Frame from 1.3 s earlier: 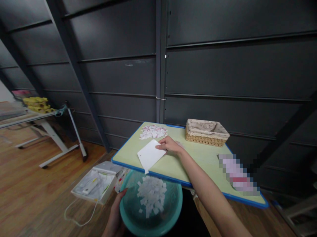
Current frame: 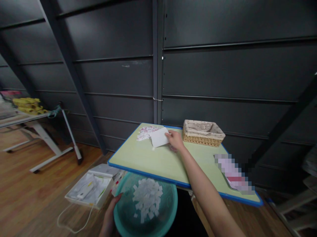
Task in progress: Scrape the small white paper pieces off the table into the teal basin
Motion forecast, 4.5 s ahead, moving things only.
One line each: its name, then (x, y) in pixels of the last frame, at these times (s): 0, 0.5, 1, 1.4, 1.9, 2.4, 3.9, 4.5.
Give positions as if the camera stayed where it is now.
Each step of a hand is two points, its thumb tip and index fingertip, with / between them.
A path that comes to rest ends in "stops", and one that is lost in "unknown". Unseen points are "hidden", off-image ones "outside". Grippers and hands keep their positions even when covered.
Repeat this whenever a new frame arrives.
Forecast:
white plastic scraper: (159, 137) (147, 154) (171, 129) (169, 130) (165, 132) (164, 132) (156, 138) (154, 144)
small white paper piece: hidden hidden hidden hidden hidden hidden (147, 150) (148, 157)
right hand: (166, 134)/(165, 135) (151, 147)/(153, 150) (177, 129)/(177, 128) (174, 130)/(174, 130) (170, 132)/(171, 131) (170, 132)/(170, 130) (162, 135)/(161, 135) (159, 139)/(159, 140)

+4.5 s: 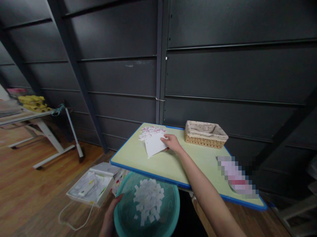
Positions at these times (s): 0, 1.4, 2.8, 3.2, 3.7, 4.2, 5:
white plastic scraper: (156, 144) (149, 157) (170, 131) (169, 131) stops
small white paper piece: (149, 157) (146, 177) hidden hidden hidden hidden hidden
right hand: (161, 139)/(161, 140) (154, 150)/(155, 151) (176, 133)/(175, 129) (176, 133)/(175, 129) stops

